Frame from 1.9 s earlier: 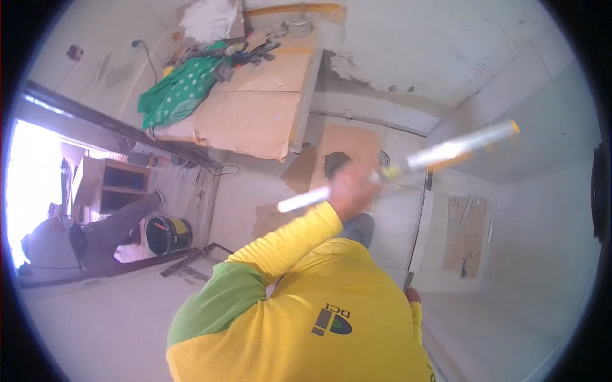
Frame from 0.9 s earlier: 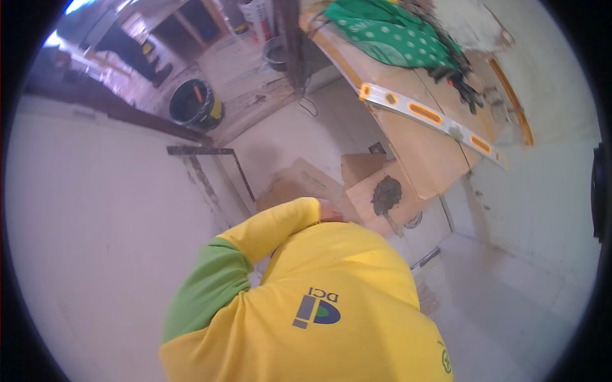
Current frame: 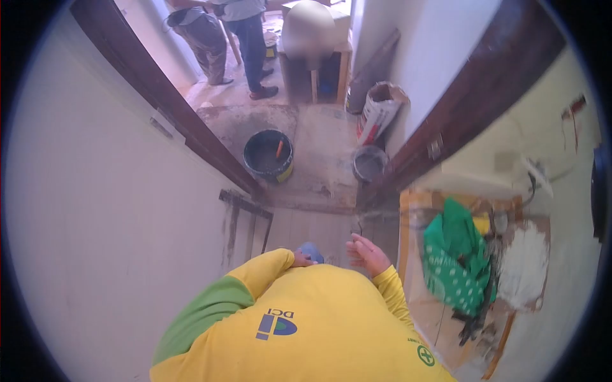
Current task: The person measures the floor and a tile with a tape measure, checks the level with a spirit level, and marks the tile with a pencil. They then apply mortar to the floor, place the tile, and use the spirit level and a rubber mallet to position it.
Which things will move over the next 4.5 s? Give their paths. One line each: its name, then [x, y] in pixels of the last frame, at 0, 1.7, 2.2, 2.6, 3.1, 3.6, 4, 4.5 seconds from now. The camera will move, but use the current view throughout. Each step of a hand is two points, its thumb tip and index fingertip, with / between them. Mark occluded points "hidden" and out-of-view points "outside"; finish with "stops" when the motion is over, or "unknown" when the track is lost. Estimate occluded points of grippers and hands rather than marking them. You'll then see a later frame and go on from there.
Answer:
right hand: [358, 240]/[354, 234] [260, 49]/[266, 52] [219, 58]/[227, 60] [179, 58]/[184, 61] [176, 58]/[180, 62] [141, 64]/[145, 67] [150, 65]/[155, 64] [125, 84]/[127, 85]

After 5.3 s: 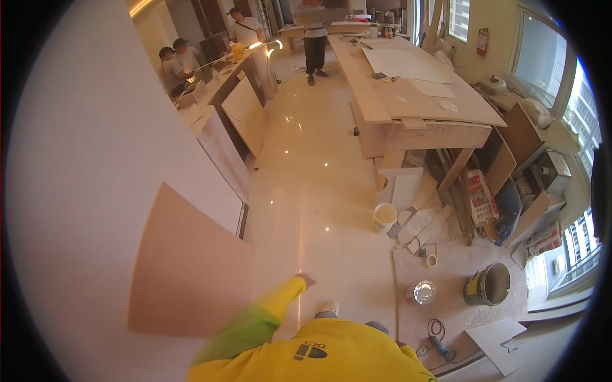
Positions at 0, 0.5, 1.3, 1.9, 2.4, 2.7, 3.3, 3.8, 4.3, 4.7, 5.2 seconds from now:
black and orange tape measure: [422, 252] [422, 252] [425, 251] [421, 253] [412, 256] [393, 240] [284, 341] outside outside outside hidden
left hand: [312, 282]/[314, 280] [429, 145]/[425, 130] [424, 125]/[419, 118] [429, 128]/[424, 120] [426, 126]/[424, 120] [428, 130]/[421, 115] [357, 285]/[362, 285] [322, 375]/[326, 368] outside unknown
right hand: [386, 334]/[389, 337] [399, 269]/[406, 273] [423, 247]/[428, 251] [425, 249]/[427, 252] [415, 250]/[418, 253] [400, 233]/[399, 238] [292, 349]/[292, 349] outside outside unknown

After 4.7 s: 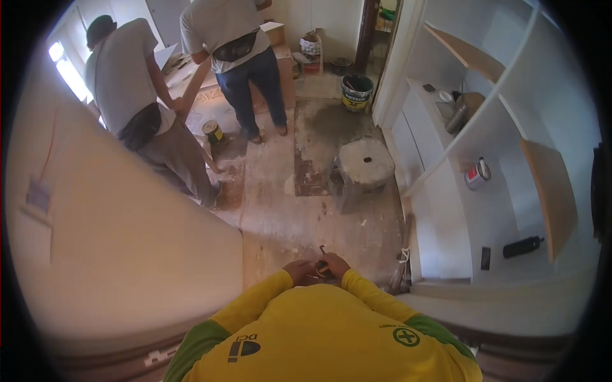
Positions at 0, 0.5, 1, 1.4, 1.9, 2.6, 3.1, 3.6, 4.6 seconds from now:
black and orange tape measure: [323, 269] [291, 148] [322, 86] [343, 64] [353, 62] [354, 56] [377, 53] [418, 64] [472, 87]
left hand: [315, 263]/[318, 266] [289, 151]/[294, 152] [321, 86]/[316, 92] [332, 59]/[329, 62] [328, 36]/[327, 39] [359, 31]/[359, 32] [387, 36]/[386, 38] [415, 51]/[414, 52] [451, 68]/[450, 70]
right hand: [320, 260]/[319, 259] [285, 142]/[286, 133] [316, 82]/[319, 84] [339, 62]/[342, 65] [352, 78]/[353, 80] [356, 55]/[355, 57] [380, 53]/[378, 54] [398, 68]/[398, 71] [470, 86]/[471, 87]

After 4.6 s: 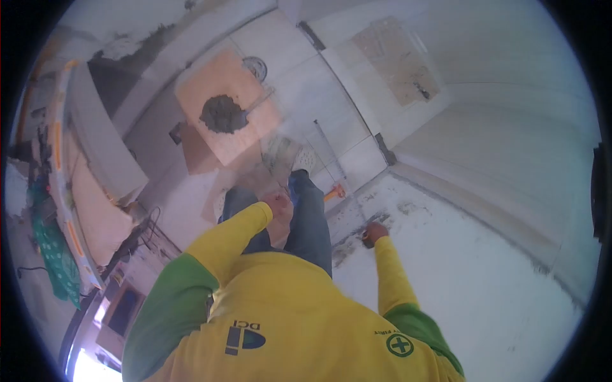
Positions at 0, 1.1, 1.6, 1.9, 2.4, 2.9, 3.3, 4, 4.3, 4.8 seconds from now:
black and orange tape measure: [368, 239] [401, 135] [398, 132] [398, 133] [398, 128] [397, 126] [398, 106] [351, 37] stops
left hand: [288, 196]/[288, 199] [297, 160]/[299, 163] [296, 159]/[299, 162] [297, 159]/[299, 162] [297, 159]/[300, 162] [296, 158]/[299, 160] stops
right hand: [363, 233]/[365, 228] [396, 134]/[399, 134] [392, 131]/[396, 132] [392, 132]/[396, 133] [393, 127]/[397, 128] [392, 125]/[396, 126] [391, 104]/[395, 105] [346, 38]/[351, 37] stops

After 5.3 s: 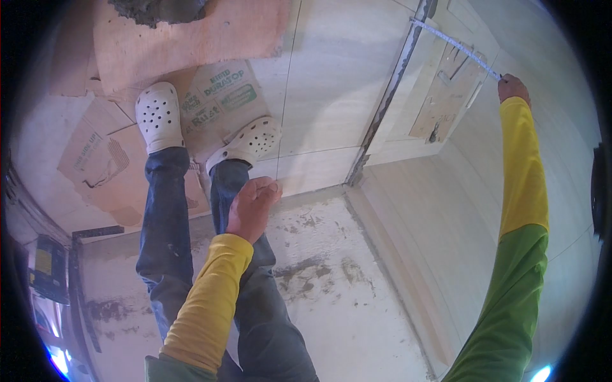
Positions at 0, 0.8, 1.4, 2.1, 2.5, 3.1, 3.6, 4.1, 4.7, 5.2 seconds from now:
black and orange tape measure: [505, 82] [503, 85] [483, 121] [260, 259] [239, 236] [219, 226] [345, 297] [236, 321] [157, 361] [162, 362]
left hand: [272, 183]/[270, 181] [273, 185]/[270, 181] [271, 185]/[269, 182] [279, 182]/[276, 183] [272, 177]/[266, 174] [255, 218]/[238, 186] outside unknown
right hand: [502, 77]/[503, 77] [500, 81]/[501, 79] [479, 114]/[479, 116] [257, 246]/[248, 241] [234, 227]/[228, 214] [223, 223]/[217, 211] [353, 288]/[346, 282] [236, 316]/[235, 305] [158, 364]/[159, 356] [164, 365]/[164, 358]

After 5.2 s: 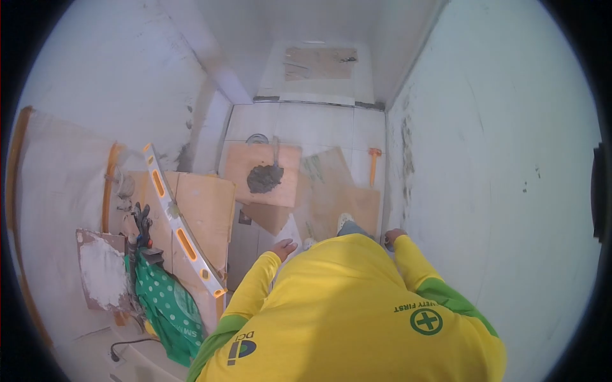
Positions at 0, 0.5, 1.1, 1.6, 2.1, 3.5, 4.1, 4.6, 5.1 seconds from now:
black and orange tape measure: [389, 242] [545, 205] hidden hidden [495, 64] [319, 64] [354, 66] [360, 73] [363, 76]
right hand: [387, 238]/[386, 235] [575, 243]/[586, 135] unknown

